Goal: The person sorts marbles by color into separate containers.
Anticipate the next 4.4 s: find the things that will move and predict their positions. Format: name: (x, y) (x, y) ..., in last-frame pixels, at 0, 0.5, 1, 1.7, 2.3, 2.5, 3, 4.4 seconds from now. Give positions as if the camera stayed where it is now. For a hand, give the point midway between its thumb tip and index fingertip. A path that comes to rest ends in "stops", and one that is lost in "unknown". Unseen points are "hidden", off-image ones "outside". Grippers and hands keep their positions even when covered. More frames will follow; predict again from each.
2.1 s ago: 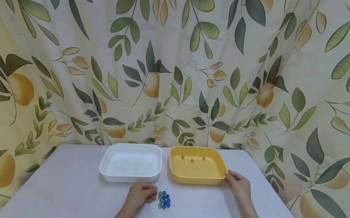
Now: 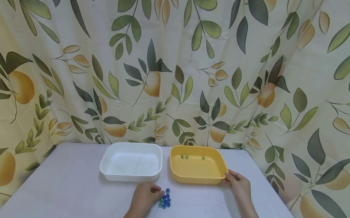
green glass marble: hidden (161, 196) (161, 196) (161, 194) (163, 186) (166, 182) (175, 173) (180, 155)
left hand: (169, 192) (168, 195) (167, 194) (167, 191) (170, 186) (173, 183) (180, 172) (185, 154)

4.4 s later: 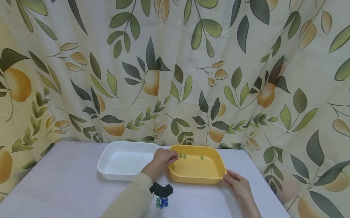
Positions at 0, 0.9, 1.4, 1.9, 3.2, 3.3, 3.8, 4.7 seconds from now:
green glass marble: (178, 156) (210, 162) (210, 162) (210, 162) hidden hidden hidden hidden
left hand: (183, 154) (174, 158) (165, 177) (161, 187) (168, 191) (168, 191) (168, 192) (166, 188)

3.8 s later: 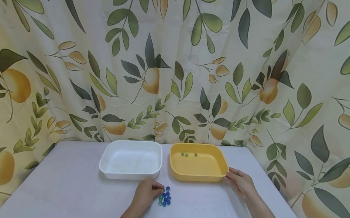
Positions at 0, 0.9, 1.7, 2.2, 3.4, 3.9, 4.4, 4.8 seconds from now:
green glass marble: (164, 190) (162, 188) (167, 181) (172, 173) (177, 156) (176, 152) (182, 155) (182, 155)
left hand: (170, 190) (169, 186) (173, 181) (178, 173) (181, 156) (180, 152) (180, 151) (177, 152)

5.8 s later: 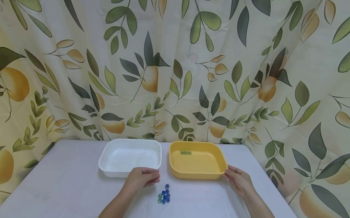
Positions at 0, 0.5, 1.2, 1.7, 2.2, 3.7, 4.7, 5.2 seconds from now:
green glass marble: (160, 196) (160, 196) (160, 196) (161, 195) (160, 195) (159, 188) (177, 167) (179, 157)
left hand: (165, 173) (164, 187) (167, 192) (168, 193) (167, 192) (165, 187) (183, 167) (184, 156)

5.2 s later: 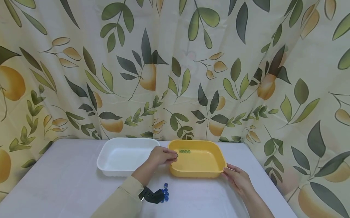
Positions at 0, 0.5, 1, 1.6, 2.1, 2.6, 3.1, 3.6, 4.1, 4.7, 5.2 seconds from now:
left hand: (182, 155) (179, 146) (177, 146) (176, 149) (173, 152) (171, 161) (161, 175) (159, 186) (162, 193) (165, 197) (166, 199)

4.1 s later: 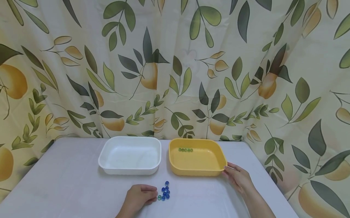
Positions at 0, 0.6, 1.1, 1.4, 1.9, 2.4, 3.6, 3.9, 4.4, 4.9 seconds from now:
green glass marble: (159, 197) (160, 198) (160, 197) (160, 197) (159, 194) (168, 180) (180, 153) (198, 152) stops
left hand: (163, 191) (166, 195) (167, 197) (167, 197) (166, 194) (173, 180) (186, 153) (185, 152) (183, 151) (176, 148)

